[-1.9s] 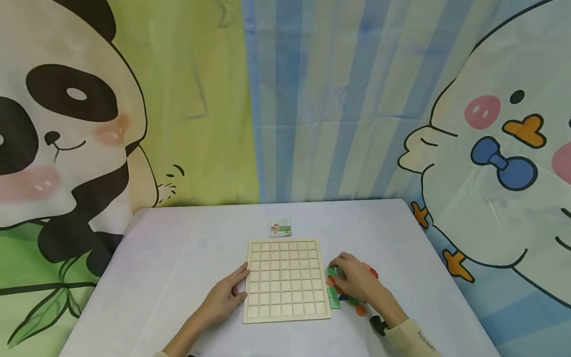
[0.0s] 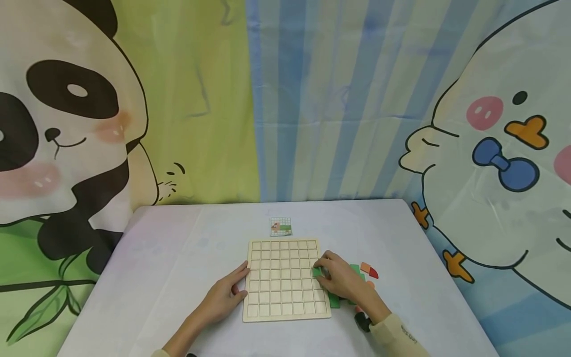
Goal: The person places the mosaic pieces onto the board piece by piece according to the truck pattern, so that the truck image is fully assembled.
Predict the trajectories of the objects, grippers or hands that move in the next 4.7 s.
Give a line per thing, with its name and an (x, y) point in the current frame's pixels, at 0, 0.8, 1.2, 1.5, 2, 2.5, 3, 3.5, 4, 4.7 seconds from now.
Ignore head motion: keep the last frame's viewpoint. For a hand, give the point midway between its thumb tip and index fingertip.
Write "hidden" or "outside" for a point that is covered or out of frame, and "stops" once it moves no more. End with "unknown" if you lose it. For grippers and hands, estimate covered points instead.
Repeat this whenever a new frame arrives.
green square tile: hidden hidden (348, 268) (348, 268) (346, 268) (343, 268) (341, 268) (335, 270) (326, 274) (320, 280)
right hand: (313, 275) (318, 272) (335, 267) (339, 269) (340, 273) (339, 272) (338, 271) (332, 274) (323, 278) (317, 284)

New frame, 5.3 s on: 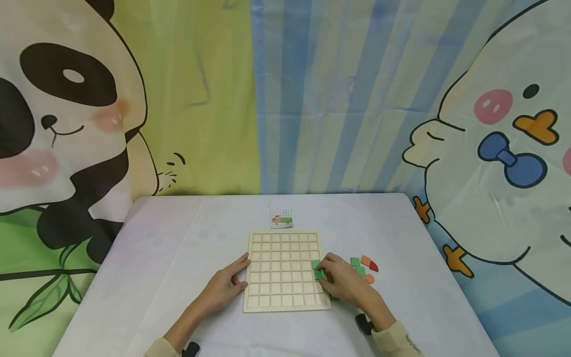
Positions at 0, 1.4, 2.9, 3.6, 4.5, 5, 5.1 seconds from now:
right hand: (315, 279) (314, 279) (351, 264) stops

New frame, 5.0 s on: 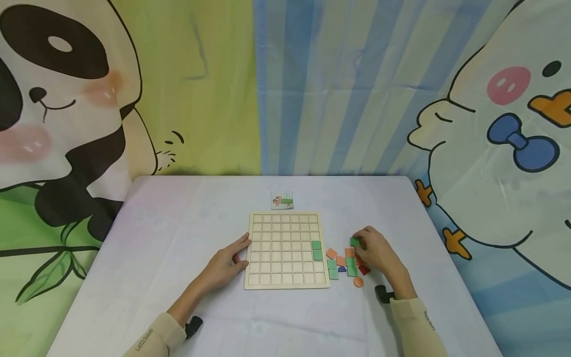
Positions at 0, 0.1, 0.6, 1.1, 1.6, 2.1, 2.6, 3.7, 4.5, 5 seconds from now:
green square tile: (354, 242) (354, 241) (348, 242) (333, 246) (323, 249) (316, 253) (311, 254) stops
right hand: (352, 245) (352, 244) (346, 245) (330, 249) (322, 252) (312, 256) (308, 257) (304, 259) (347, 249) (362, 254)

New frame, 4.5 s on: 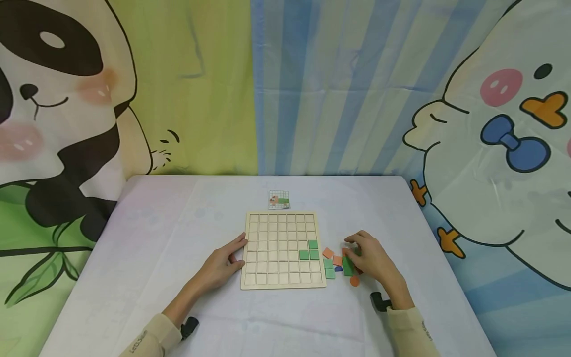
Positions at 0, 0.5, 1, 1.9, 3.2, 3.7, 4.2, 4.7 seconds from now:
green square tile: (359, 252) (359, 252) (359, 251) (359, 248) (318, 247) (313, 245) (307, 244) (304, 245)
right hand: (343, 249) (359, 254) (360, 255) (359, 253) (318, 250) (310, 249) (305, 247) (301, 248)

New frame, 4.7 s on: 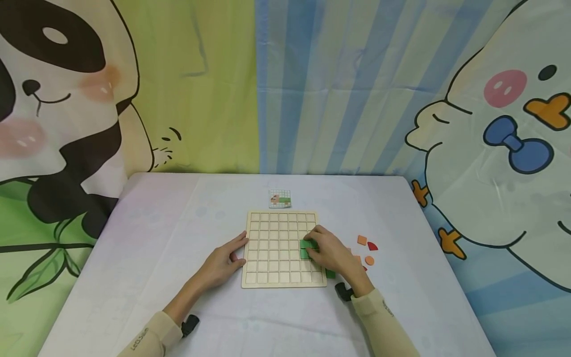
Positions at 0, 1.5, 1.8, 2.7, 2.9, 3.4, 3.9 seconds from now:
right hand: (302, 247) (332, 247) (342, 259) (346, 262) stops

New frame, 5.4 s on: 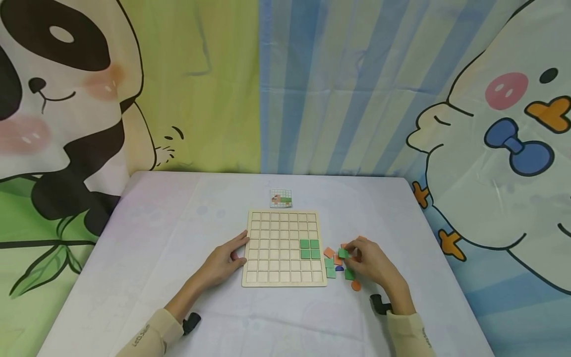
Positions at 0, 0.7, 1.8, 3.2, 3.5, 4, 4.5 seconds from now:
green square tile: (344, 254) (321, 253) (298, 253) stops
right hand: (343, 258) (321, 257) (298, 257) (296, 256) (309, 255) (335, 260) (348, 276)

